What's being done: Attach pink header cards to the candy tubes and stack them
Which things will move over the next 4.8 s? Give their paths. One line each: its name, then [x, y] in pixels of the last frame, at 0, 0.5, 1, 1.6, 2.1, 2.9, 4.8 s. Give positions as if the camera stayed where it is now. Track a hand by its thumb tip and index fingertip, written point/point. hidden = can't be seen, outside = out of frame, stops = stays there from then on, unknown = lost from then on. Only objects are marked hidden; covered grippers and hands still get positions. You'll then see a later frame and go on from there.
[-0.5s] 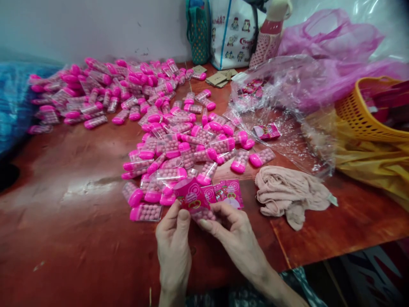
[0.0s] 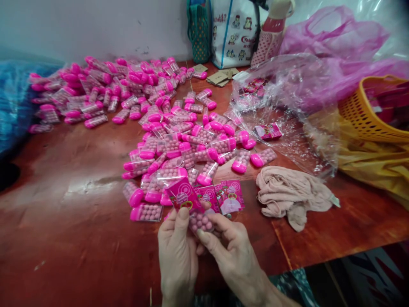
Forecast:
clear candy tube with pink cap: [199, 220] [198, 223] [194, 225] [199, 216] [199, 211] [196, 217] hidden
pink printed label sleeve: [184, 197] [181, 198] [176, 204] [181, 198] [187, 196] [189, 207] hidden
left hand: [189, 205]/[193, 215] [186, 205]/[194, 209] [184, 208]/[192, 202] [186, 209]/[196, 212] [197, 211]/[204, 220] [189, 209]/[200, 207] unknown
right hand: [199, 233]/[194, 230] [203, 237]/[197, 226] [203, 236]/[193, 228] [203, 221]/[199, 232] [206, 215]/[200, 225] [194, 228]/[191, 220] [276, 184]/[272, 192]

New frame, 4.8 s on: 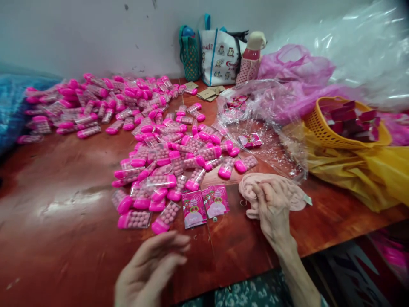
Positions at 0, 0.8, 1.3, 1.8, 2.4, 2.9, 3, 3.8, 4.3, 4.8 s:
clear candy tube with pink cap: [226, 168] [231, 169] [220, 166] [180, 238] [180, 238] hidden hidden hidden hidden hidden
pink printed label sleeve: [216, 200] [216, 200] [216, 200] [214, 200] [215, 201] [206, 215] [206, 215] [204, 215] [204, 215] [201, 221]
right hand: [255, 187]/[253, 195] [267, 188]/[261, 189] [274, 191]/[266, 185] [217, 202]/[221, 200] [226, 207]/[218, 204] [208, 226]/[212, 212] [209, 221]/[209, 231] [212, 217]/[210, 230] [214, 220]/[205, 225] [211, 221]/[211, 221]

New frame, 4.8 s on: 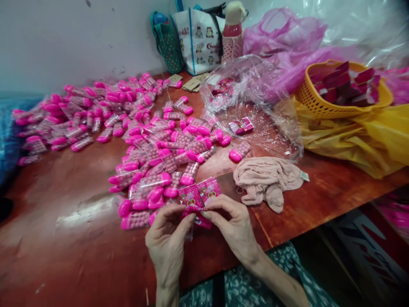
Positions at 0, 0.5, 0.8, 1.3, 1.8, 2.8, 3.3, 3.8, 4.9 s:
clear candy tube with pink cap: hidden hidden hidden hidden [176, 232] [187, 223] [190, 219] [193, 217] [194, 223]
pink printed label sleeve: [197, 213] [194, 215] [194, 216] [180, 218] [144, 231] [162, 220] [163, 212] [169, 205] [191, 218]
left hand: [192, 215]/[182, 209] [190, 215]/[178, 211] [191, 219]/[181, 219] [171, 218]/[167, 217] [135, 229]/[125, 229] [153, 218]/[143, 215] [174, 210]/[168, 210] [180, 209]/[186, 202] [197, 229]/[201, 231]
right hand: [204, 212]/[203, 212] [203, 211]/[199, 217] [202, 212]/[199, 214] [196, 218]/[191, 212] [183, 235]/[182, 233] [187, 230]/[191, 223] [188, 230]/[190, 222] [192, 227]/[194, 219] [189, 244]/[190, 222]

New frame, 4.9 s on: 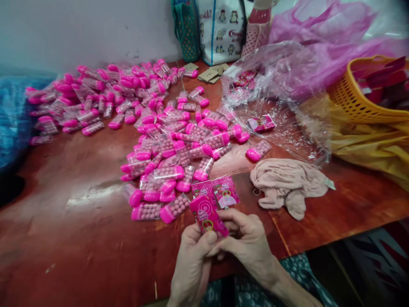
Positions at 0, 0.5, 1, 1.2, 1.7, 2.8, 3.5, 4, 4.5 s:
pink printed label sleeve: [225, 193] [225, 193] [225, 193] [223, 193] [215, 199] [210, 216] [210, 217] [207, 223] [201, 228]
right hand: [205, 244]/[206, 220] [265, 184]/[269, 169] [258, 180]/[262, 176] [229, 197]/[230, 189] [233, 208]/[221, 201] [214, 211]/[215, 218] [219, 208]/[215, 216] [216, 210]/[213, 218] [210, 217]/[208, 222]

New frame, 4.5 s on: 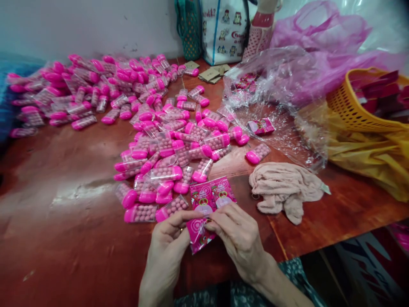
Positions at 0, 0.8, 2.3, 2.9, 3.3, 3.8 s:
clear candy tube with pink cap: [202, 171] [201, 173] [217, 222] [216, 229] [213, 234] [215, 219]
pink printed label sleeve: [201, 233] [166, 230] [184, 232] [187, 239] [188, 242] [186, 222]
left hand: [201, 223]/[201, 214] [161, 227]/[160, 217] [182, 222]/[172, 218] [186, 229]/[179, 219] [194, 232]/[190, 222] [153, 235]/[178, 211]
right hand: [210, 221]/[207, 226] [206, 172]/[197, 170] [216, 240]/[208, 217] [217, 249]/[209, 221] [216, 253]/[206, 224] [213, 235]/[208, 209]

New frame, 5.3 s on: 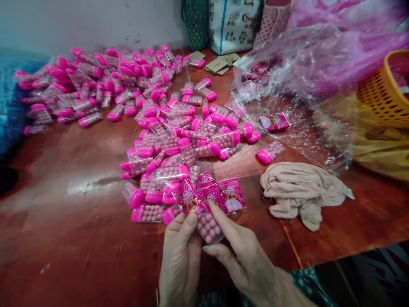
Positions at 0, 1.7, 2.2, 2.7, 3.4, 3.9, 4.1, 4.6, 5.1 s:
pink printed label sleeve: [231, 195] [231, 195] [231, 195] [229, 195] [227, 196] [214, 224] [211, 225] [196, 237] [192, 237]
right hand: [209, 248]/[210, 199] [197, 290]/[200, 212] [283, 182]/[279, 174] [217, 209]/[226, 212] [232, 203]/[237, 208] [212, 236]/[214, 228] [212, 229]/[214, 244] [200, 236]/[200, 240] [207, 228]/[209, 250]

